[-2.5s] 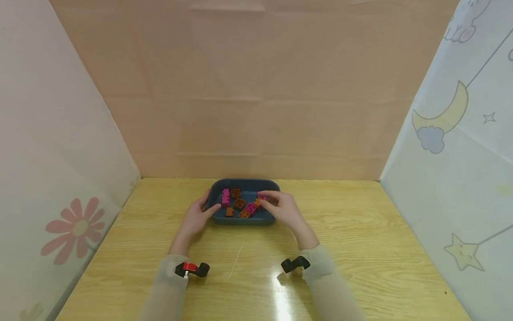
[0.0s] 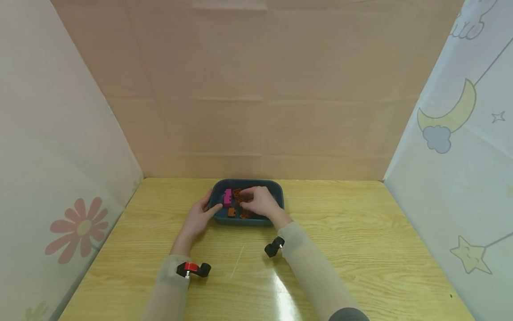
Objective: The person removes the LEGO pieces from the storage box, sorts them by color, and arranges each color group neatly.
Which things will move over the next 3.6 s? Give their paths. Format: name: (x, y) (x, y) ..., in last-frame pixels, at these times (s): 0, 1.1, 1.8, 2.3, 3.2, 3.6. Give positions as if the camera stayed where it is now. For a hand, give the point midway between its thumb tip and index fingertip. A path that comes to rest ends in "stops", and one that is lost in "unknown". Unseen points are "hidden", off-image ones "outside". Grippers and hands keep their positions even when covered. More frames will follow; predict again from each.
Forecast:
orange LEGO brick: (243, 198) (289, 187) (301, 204) (300, 205) (300, 205) hidden
right hand: (242, 200) (292, 187) (303, 205) (301, 206) (303, 204) (299, 195)

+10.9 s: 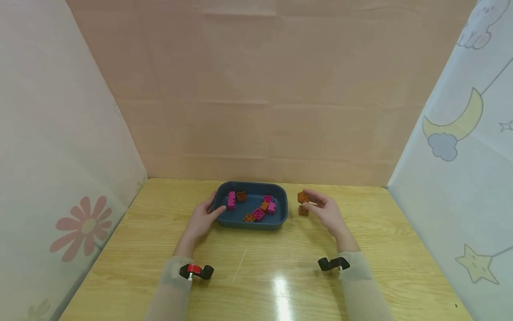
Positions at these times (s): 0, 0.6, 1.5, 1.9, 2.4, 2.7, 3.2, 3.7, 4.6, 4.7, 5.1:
orange LEGO brick: (302, 197) (317, 204) (314, 210) stops
right hand: (309, 198) (323, 204) (319, 210) (318, 210) (320, 209) (319, 203) (292, 193) (258, 200) (250, 216) stops

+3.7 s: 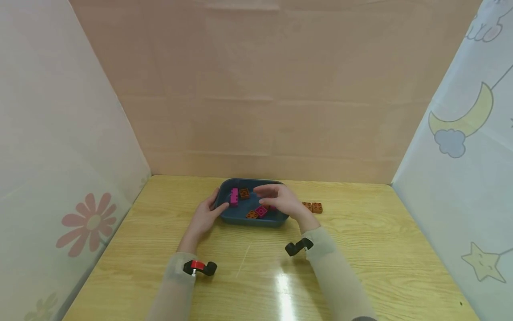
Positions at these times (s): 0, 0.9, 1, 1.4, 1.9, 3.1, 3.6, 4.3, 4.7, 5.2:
orange LEGO brick: (252, 215) (251, 214) (251, 214) (250, 214) (250, 213) (250, 201) (254, 196) (283, 190) (299, 193) (311, 193)
right hand: (260, 197) (252, 213) (252, 214) (252, 213) (253, 215) (252, 201) (259, 197) (289, 191) (307, 194) (319, 194)

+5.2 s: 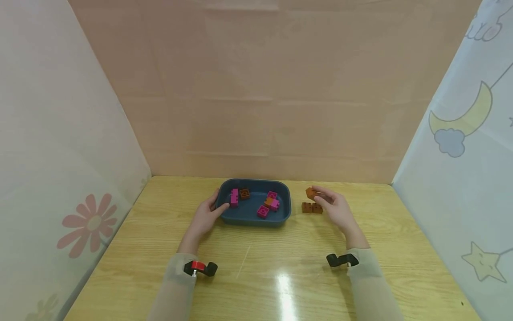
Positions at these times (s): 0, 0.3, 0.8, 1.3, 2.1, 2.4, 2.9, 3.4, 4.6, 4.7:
orange LEGO brick: (311, 193) (319, 197) (329, 202) (329, 207) stops
right hand: (319, 194) (327, 197) (337, 202) (337, 205) (336, 207) (336, 207) (336, 206) (335, 199) (270, 199) (271, 199)

